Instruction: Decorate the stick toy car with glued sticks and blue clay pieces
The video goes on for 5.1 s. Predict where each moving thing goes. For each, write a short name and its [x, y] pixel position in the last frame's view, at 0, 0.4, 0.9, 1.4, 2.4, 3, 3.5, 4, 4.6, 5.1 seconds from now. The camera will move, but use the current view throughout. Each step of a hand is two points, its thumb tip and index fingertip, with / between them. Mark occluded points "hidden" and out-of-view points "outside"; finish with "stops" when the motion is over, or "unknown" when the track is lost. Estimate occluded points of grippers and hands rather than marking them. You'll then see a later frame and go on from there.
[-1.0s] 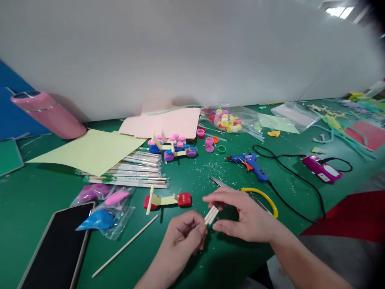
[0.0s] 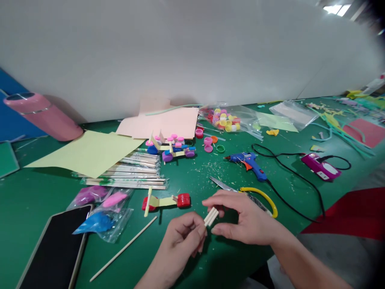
left hand: [206, 225]/[203, 241] [208, 227]/[204, 243] [202, 217]/[201, 235] [202, 217]/[201, 234] [200, 217]/[199, 234] [201, 217]/[199, 234] [202, 218]/[201, 235] [197, 213]/[203, 228] [201, 216]/[200, 231] [202, 215]/[200, 231]
right hand: [215, 233]/[202, 206] [215, 234]/[207, 224] [211, 226]/[206, 218] [211, 225]/[206, 217] [211, 225]/[207, 217] [213, 224]/[207, 217] [211, 228]/[205, 215] [211, 225]/[206, 216] [208, 224]/[203, 216] [208, 225]/[204, 212]

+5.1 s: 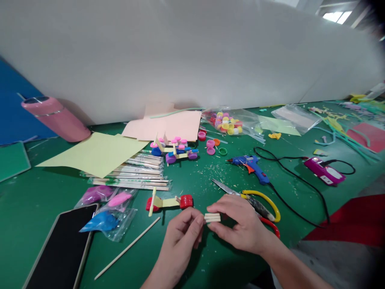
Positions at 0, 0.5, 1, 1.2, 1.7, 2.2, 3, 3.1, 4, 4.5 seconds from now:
bundle of short wooden sticks: [212, 218] [213, 219] [213, 219] [213, 219] [214, 219] [213, 219] [212, 216] [211, 216] [217, 219] [203, 235]
left hand: [205, 216]/[203, 232] [206, 216]/[204, 231] [205, 217]/[204, 232] [204, 218]/[203, 233] [205, 218]/[205, 231] [206, 216]/[205, 232] [204, 214]/[202, 227] [205, 215]/[203, 228] [209, 218]/[207, 232] [194, 235]/[195, 248]
right hand: [212, 226]/[207, 213] [214, 226]/[209, 216] [214, 226]/[211, 217] [214, 225]/[210, 217] [211, 226]/[207, 213] [213, 225]/[209, 216] [214, 221]/[209, 212] [215, 221]/[209, 212] [254, 186]/[252, 179] [256, 175]/[258, 173]

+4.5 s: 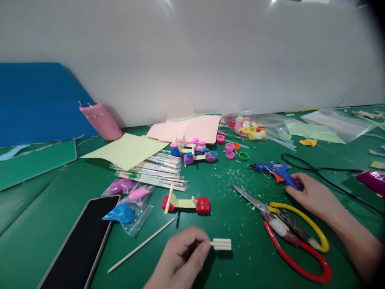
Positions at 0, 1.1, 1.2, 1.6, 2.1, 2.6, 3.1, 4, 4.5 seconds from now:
bundle of short wooden sticks: [222, 244] [214, 235] [210, 233] [209, 232] [208, 231] stops
blue hot glue gun: [277, 172] [257, 196] [258, 196] [258, 203] [253, 202] [251, 203] [250, 203] [251, 201] [253, 202]
left hand: [212, 241]/[212, 258] [201, 240]/[209, 247] [198, 240]/[204, 243] [198, 235]/[204, 242] stops
right hand: [287, 184]/[288, 182] [258, 217]/[256, 211] [259, 218]/[254, 209] [259, 220]/[262, 223] [255, 220]/[255, 220] [254, 220]/[256, 224] [254, 220]/[254, 221] [255, 219]/[252, 218] [258, 221]/[256, 219]

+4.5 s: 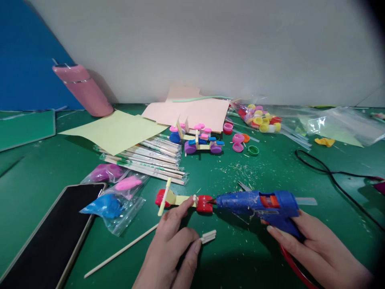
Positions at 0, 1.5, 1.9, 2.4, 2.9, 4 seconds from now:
bundle of short wooden sticks: [208, 236] [208, 236] [208, 236] [208, 236] [208, 236] [258, 280]
blue hot glue gun: [269, 208] [270, 208] [268, 207] [270, 208] [268, 207] [271, 219]
left hand: [197, 241]/[203, 247] [197, 241]/[202, 248] [197, 240]/[202, 248] [198, 241]/[202, 249] [197, 243]/[202, 247] [247, 272]/outside
right hand: [272, 231]/[267, 226] [273, 230]/[267, 227] [271, 227]/[265, 222] [272, 229]/[267, 224] [271, 230]/[265, 225] [262, 259]/[261, 245]

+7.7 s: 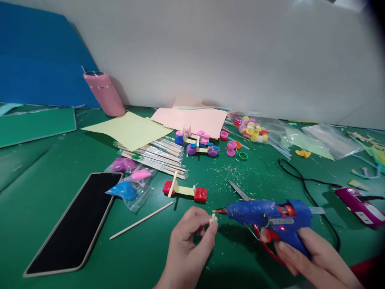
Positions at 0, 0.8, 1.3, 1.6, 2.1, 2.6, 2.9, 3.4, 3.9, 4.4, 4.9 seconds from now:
bundle of short wooden sticks: [214, 219] [220, 219] [214, 211] [222, 182] [208, 190] [204, 191] stops
left hand: [217, 224]/[220, 230] [218, 214]/[222, 240] [213, 212]/[219, 223] [200, 218]/[200, 207] [194, 208]/[191, 188] [193, 211]/[193, 189] stops

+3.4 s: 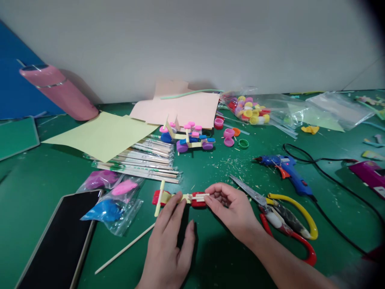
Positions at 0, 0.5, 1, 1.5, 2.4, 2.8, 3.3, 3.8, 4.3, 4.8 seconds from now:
right hand: [205, 197]/[204, 197] [205, 198]/[204, 197] [206, 198]/[204, 197] [205, 198]/[203, 196] [207, 203]/[198, 197] [206, 203]/[198, 199] [206, 202]/[198, 199] [205, 203]/[198, 198] [206, 204]/[198, 198] [219, 193]/[211, 185]

